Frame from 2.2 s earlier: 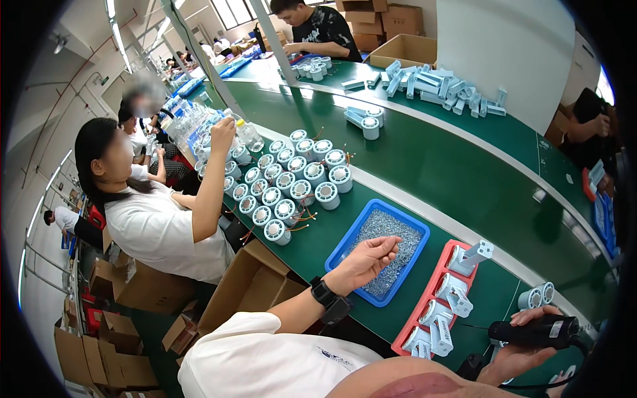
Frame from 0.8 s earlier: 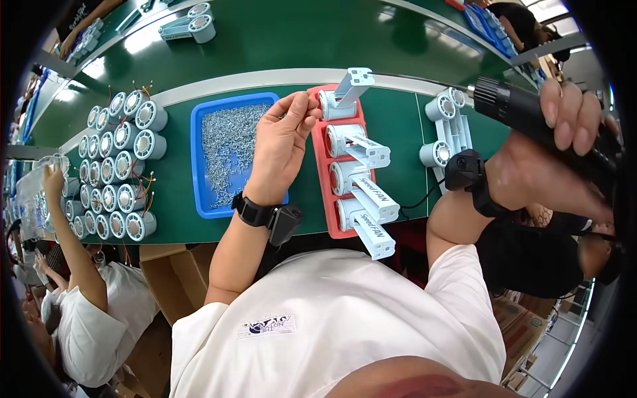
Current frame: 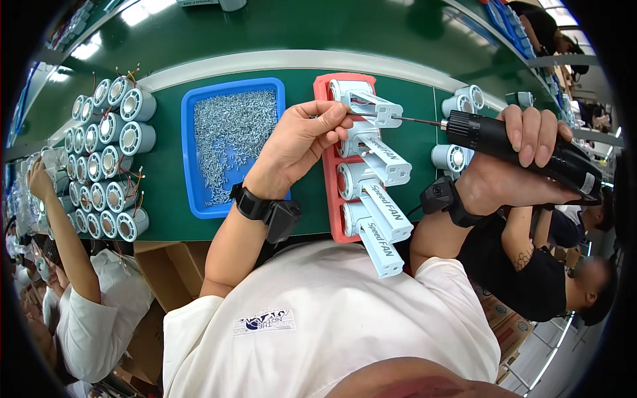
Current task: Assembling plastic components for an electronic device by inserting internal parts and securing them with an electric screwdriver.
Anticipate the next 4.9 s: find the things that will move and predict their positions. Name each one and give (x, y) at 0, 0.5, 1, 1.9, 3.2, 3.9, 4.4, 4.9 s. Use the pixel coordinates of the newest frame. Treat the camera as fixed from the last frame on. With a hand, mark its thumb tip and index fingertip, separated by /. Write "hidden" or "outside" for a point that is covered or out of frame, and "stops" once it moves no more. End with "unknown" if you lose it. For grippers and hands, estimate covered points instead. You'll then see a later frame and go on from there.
black electric screwdriver: (520, 147) (520, 158) (517, 152) (512, 140) (512, 142) (523, 163) (519, 175) (507, 182)
left hand: (334, 104)/(347, 110) (290, 114)/(318, 120) (325, 92)/(337, 95) (348, 97)/(358, 100) (319, 91)/(327, 98) (332, 92)/(340, 95) (301, 104)/(328, 113) (311, 118)/(332, 130)
right hand: (583, 206)/(574, 136) (577, 269)/(577, 150) (569, 253)/(561, 148) (566, 176)/(546, 132) (572, 243)/(558, 146) (568, 238)/(579, 166) (570, 260)/(572, 174) (552, 270)/(540, 188)

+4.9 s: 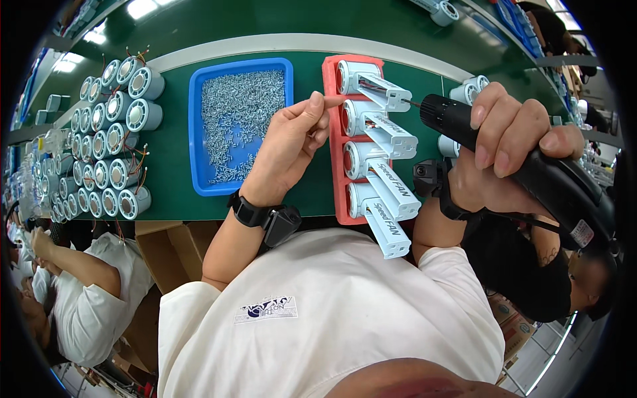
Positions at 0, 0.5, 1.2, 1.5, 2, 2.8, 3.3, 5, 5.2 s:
black electric screwdriver: (518, 154) (555, 229) (554, 260) (550, 255) (525, 208) (520, 212) (516, 209) (531, 201) (530, 195)
light blue fan housing: (376, 126) (376, 126) (376, 127) (378, 126) (377, 128) (389, 134) (388, 134) (382, 143) (386, 141)
left hand: (318, 97)/(340, 110) (318, 108)/(330, 113) (344, 120)/(352, 124) (343, 121)/(352, 126) (348, 125)/(356, 128) (291, 143)/(322, 145) (299, 133)/(327, 139) (249, 115)/(271, 107) (245, 118)/(267, 114)
right hand: (565, 252)/(552, 154) (586, 301)/(589, 252) (571, 328)/(564, 311) (563, 329)/(560, 308) (576, 273)/(580, 217) (563, 303)/(570, 222) (558, 294)/(559, 223) (569, 231)/(566, 183) (568, 227)/(560, 176)

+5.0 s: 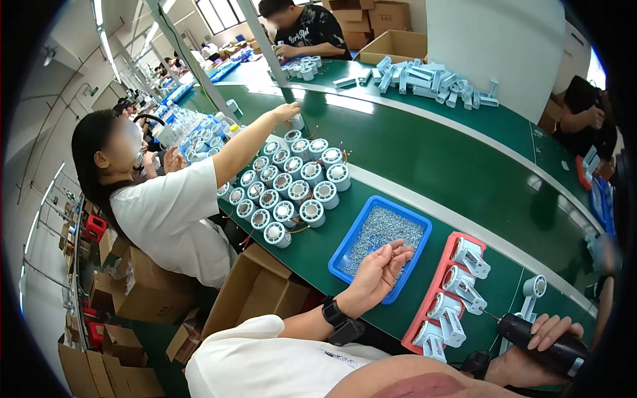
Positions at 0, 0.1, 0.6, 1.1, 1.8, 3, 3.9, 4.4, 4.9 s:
black electric screwdriver: (542, 343) (544, 340) (544, 340) (579, 346) (548, 333) (543, 343) (544, 347) (533, 336) (532, 327)
left hand: (394, 242)/(408, 246) (390, 242)/(404, 248) (490, 294)/(466, 322) (579, 324)/(551, 347) (574, 318)/(541, 350) (434, 267)/(440, 272) (419, 268)/(435, 273) (415, 271)/(428, 272) (425, 274)/(433, 282)

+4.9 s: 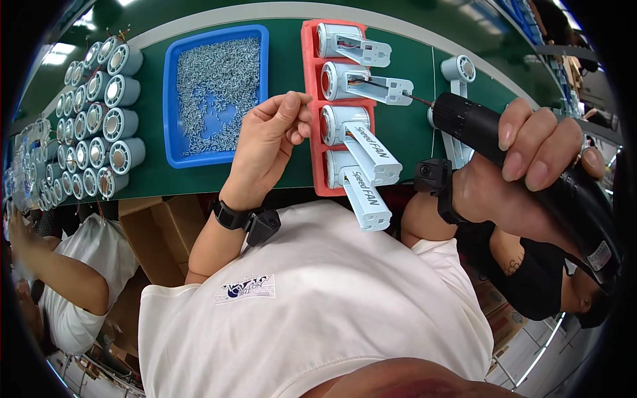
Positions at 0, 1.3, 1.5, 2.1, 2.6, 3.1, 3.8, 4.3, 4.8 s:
black electric screwdriver: (523, 159) (522, 164) (522, 162) (524, 171) (523, 165) (515, 191) (505, 204) (537, 283) (511, 231)
light blue fan housing: (363, 85) (362, 85) (365, 85) (364, 84) (364, 85) (357, 92) stops
left hand: (287, 98)/(306, 102) (320, 81)/(333, 91) (320, 81)/(333, 94) (310, 85)/(324, 92) (317, 91)/(334, 100) (267, 115)/(295, 113) (290, 125)/(307, 135) (311, 124)/(325, 129) (327, 131)/(340, 130)
right hand: (580, 284)/(591, 171) (582, 226)/(581, 167) (580, 222)/(572, 166) (583, 238)/(576, 181) (584, 220)/(581, 166) (566, 298)/(575, 205) (555, 287)/(547, 217) (550, 350)/(544, 345) (565, 280)/(566, 250)

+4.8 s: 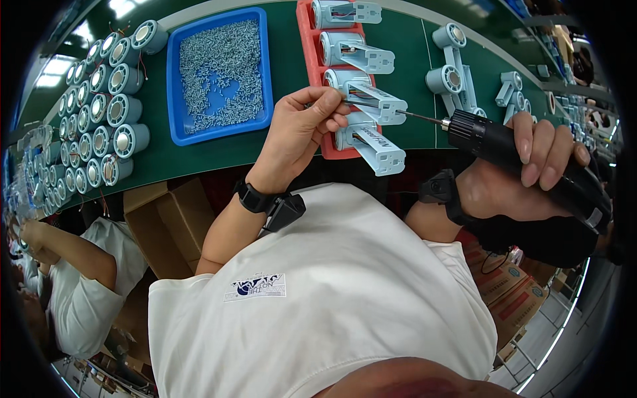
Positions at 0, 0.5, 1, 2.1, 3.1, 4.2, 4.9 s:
black electric screwdriver: (527, 159) (530, 174) (516, 157) (531, 178) (535, 182) (503, 178) (561, 256)
light blue fan housing: (364, 96) (371, 93) (371, 93) (370, 94) (363, 92) (362, 98) (370, 73)
light blue fan housing: (370, 145) (370, 145) (370, 145) (370, 145) (370, 145) (370, 145) (381, 116)
left hand: (329, 91)/(342, 92) (275, 98)/(303, 98) (312, 95)/(327, 107) (310, 96)/(329, 92) (323, 86)/(335, 88) (285, 156)/(303, 171) (338, 117)/(346, 124)
right hand: (591, 206)/(585, 160) (591, 256)/(583, 183) (587, 238)/(565, 171) (593, 247)/(585, 189) (591, 236)/(582, 192) (576, 252)/(552, 194) (589, 315)/(604, 290)

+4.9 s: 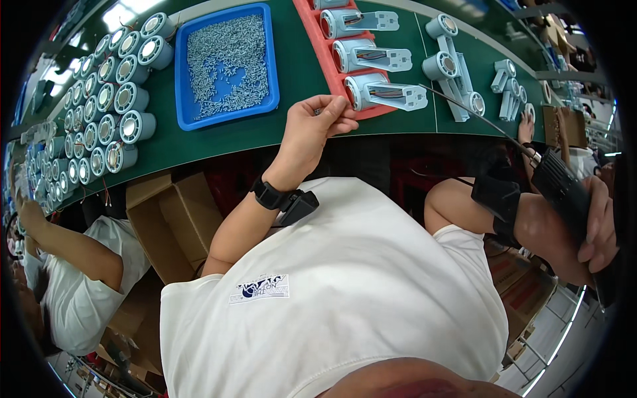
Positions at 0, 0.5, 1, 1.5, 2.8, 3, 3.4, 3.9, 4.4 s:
black electric screwdriver: (572, 204) (543, 161) (535, 148) (527, 141) (524, 139) (519, 137) (518, 135) (543, 164) (534, 152)
left hand: (342, 100)/(350, 108) (339, 93)/(352, 97) (345, 103)/(363, 106) (328, 105)/(345, 109) (326, 107)/(344, 113) (324, 107)/(343, 119) (323, 104)/(340, 115) (343, 94)/(357, 100) (354, 93)/(366, 99)

